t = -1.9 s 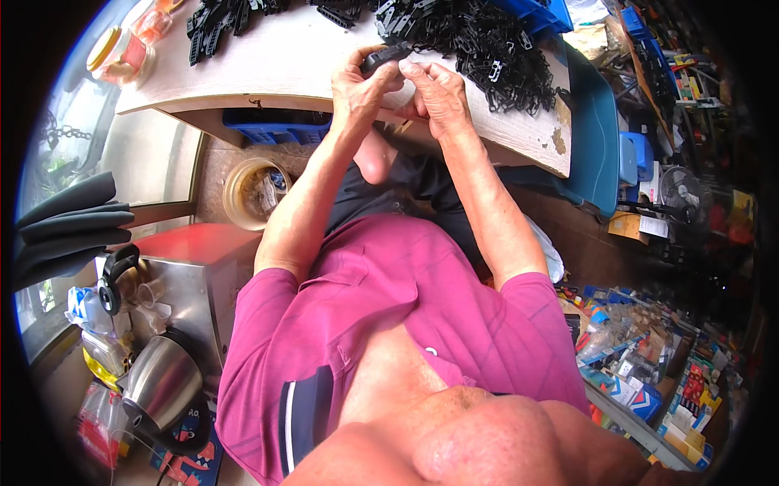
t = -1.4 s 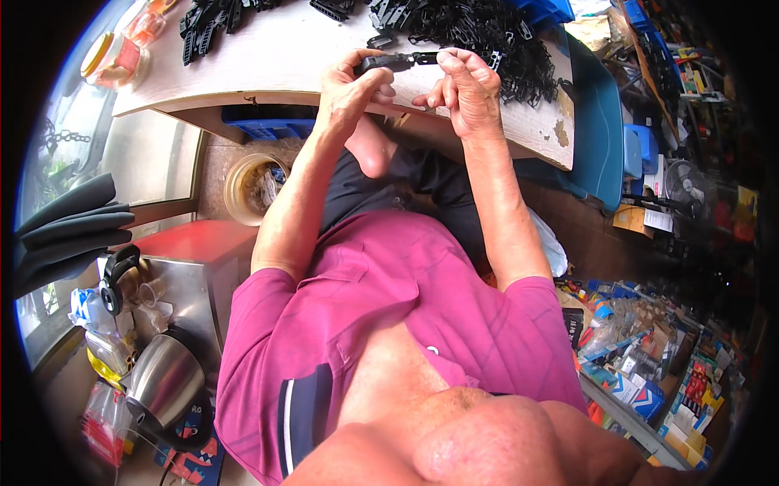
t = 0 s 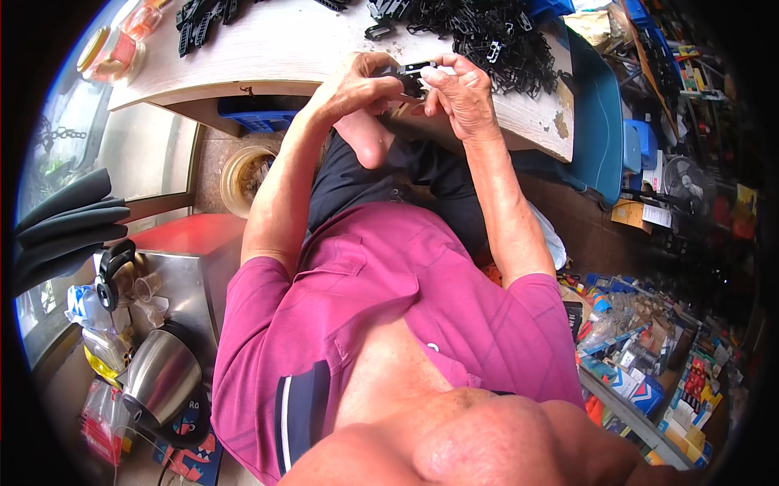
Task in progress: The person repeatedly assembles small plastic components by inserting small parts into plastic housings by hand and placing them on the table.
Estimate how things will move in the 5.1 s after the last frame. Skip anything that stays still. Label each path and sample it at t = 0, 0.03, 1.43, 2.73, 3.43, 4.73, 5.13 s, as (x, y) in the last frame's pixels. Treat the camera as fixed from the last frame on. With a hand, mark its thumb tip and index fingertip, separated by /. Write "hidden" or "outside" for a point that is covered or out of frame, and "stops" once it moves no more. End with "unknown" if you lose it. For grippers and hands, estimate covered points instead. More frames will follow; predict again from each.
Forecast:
black plastic housing: (399, 78) (399, 78) (408, 75) (591, 102) hidden hidden hidden
black slotted plastic lever: (417, 67) (417, 67) (413, 73) (594, 100) hidden hidden hidden
left hand: (396, 87)/(396, 85) (395, 87)/(398, 84) (402, 67)/(401, 73) (411, 57)/(407, 55) (421, 70)/(414, 61) (472, 84)/(478, 79) (489, 89)/(483, 90)
right hand: (427, 74)/(426, 66) (427, 74)/(426, 66) (426, 71)/(418, 79) (609, 111)/(594, 110) (567, 75)/(569, 87) (535, 103)/(533, 106) (504, 91)/(499, 89)

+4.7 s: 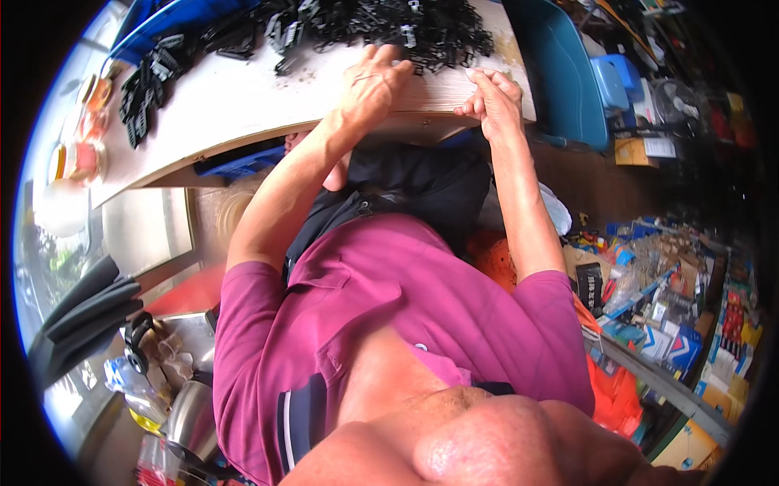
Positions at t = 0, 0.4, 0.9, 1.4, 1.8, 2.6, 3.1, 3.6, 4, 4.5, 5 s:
small black plastic insert: hidden (421, 73) (402, 80) (389, 81) (389, 84) (390, 85) (372, 72) (359, 79) hidden hidden hidden
black plastic housing: hidden (233, 54) (233, 54) (235, 57) (246, 65) (268, 85) (291, 89) (348, 86) (335, 92) (254, 96) (250, 98)
left hand: (400, 77)/(405, 69) (413, 76)/(410, 79) (391, 65)/(394, 83) (240, 58)/(241, 43) (250, 72)/(247, 63) (267, 104)/(270, 89) (301, 93)/(294, 80) (352, 94)/(347, 77) (349, 87)/(348, 80) (267, 92)/(260, 86) (265, 93)/(259, 86)
right hand: (471, 71)/(472, 76) (430, 73)/(428, 72) (414, 80)/(414, 82) (409, 72)/(406, 78) (405, 73)/(404, 82) (406, 75)/(406, 85) (389, 61)/(387, 70) (368, 70)/(371, 77) (357, 74)/(363, 80) (302, 58)/(323, 66) (299, 60)/(321, 67)

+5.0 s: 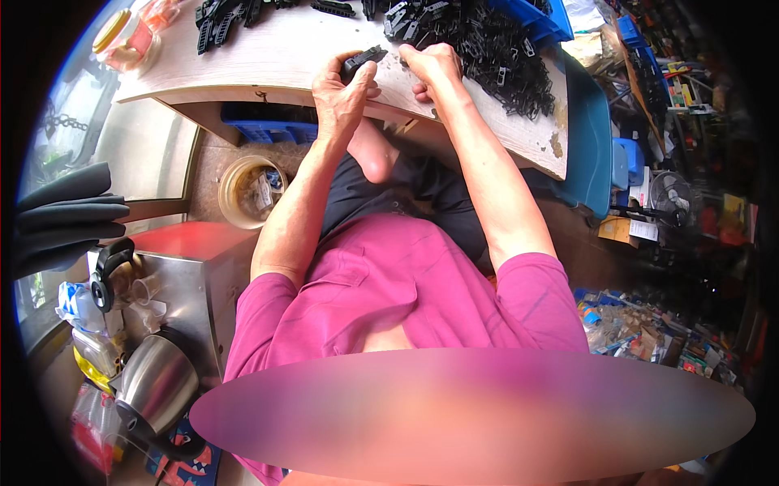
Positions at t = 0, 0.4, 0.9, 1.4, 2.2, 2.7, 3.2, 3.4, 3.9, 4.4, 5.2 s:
black plastic housing: (364, 60) (390, 56) (384, 65) (413, 101) (421, 113) (424, 114) (471, 132) (545, 124) hidden hidden hidden
black slotted plastic lever: (408, 57) (410, 60) (411, 72) (433, 89) (432, 100) (434, 112) (481, 132) (552, 126) hidden hidden hidden
left hand: (374, 63)/(365, 54) (396, 59)/(387, 51) (399, 72)/(392, 60) (413, 111)/(413, 103) (417, 111)/(416, 117) (418, 107)/(417, 112) (457, 124)/(454, 125) (458, 117)/(454, 114) (504, 116)/(502, 103) (496, 118)/(503, 109) (505, 107)/(508, 93)
right hand: (403, 51)/(413, 66) (414, 61)/(408, 73) (423, 72)/(421, 75) (437, 93)/(430, 87) (435, 109)/(427, 98) (441, 107)/(429, 124) (491, 130)/(483, 141) (560, 134)/(547, 145) (533, 118)/(528, 125) (508, 111)/(506, 114) (509, 113)/(506, 113)

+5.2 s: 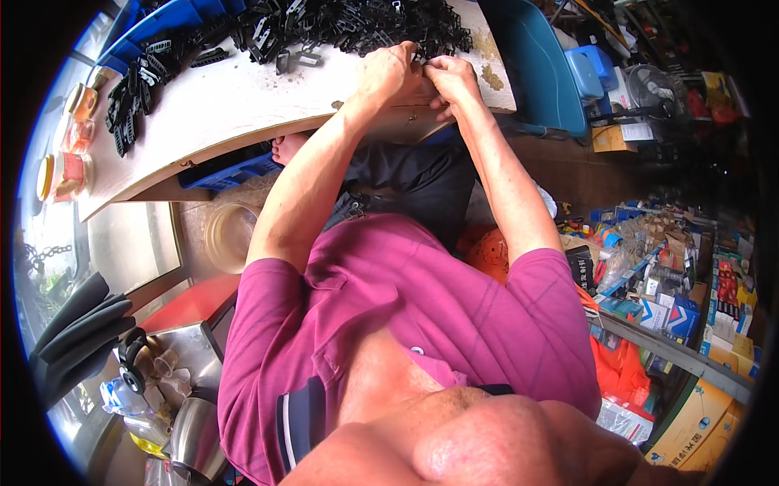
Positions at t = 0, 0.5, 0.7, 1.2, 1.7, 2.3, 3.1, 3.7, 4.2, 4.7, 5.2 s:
small black plastic insert: (420, 61) (423, 61) (420, 63) (410, 69) (372, 72) (363, 70) (364, 74) (341, 77) (343, 96) hidden hidden
black plastic housing: (209, 57) (209, 57) (209, 57) (209, 57) (209, 57) (207, 66) (204, 77) (314, 100) (334, 108) (331, 111) (294, 113)
left hand: (417, 63)/(416, 47) (418, 60)/(417, 55) (427, 57)/(415, 61) (400, 58)/(405, 70) (362, 66)/(364, 74) (223, 72)/(217, 64) (203, 79)/(194, 86) (318, 109)/(312, 91) (333, 121)/(335, 101) (344, 114)/(342, 99) (295, 109)/(295, 105)
right hand: (425, 66)/(425, 67) (425, 65)/(425, 62) (422, 66)/(422, 68) (414, 62)/(414, 74) (386, 68)/(384, 75) (378, 64)/(379, 70) (381, 67)/(378, 75) (359, 67)/(361, 77) (355, 86)/(362, 93) (351, 94)/(354, 101) (333, 70)/(344, 66)

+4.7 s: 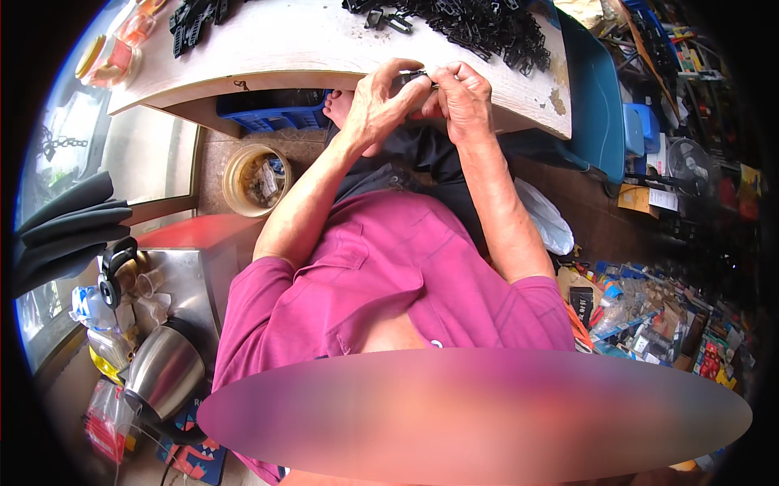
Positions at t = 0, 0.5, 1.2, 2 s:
black plastic housing: (411, 78) (374, 67) (349, 39) (378, 30)
black slotted plastic lever: (398, 23) (398, 23) (405, 23) (405, 49)
left hand: (421, 85)/(420, 72) (374, 64)/(373, 62) (359, 48)/(350, 35) (389, 37)/(380, 26)
right hand: (433, 69)/(434, 77) (420, 42)/(429, 43) (408, 27)/(415, 38) (422, 46)/(422, 52)

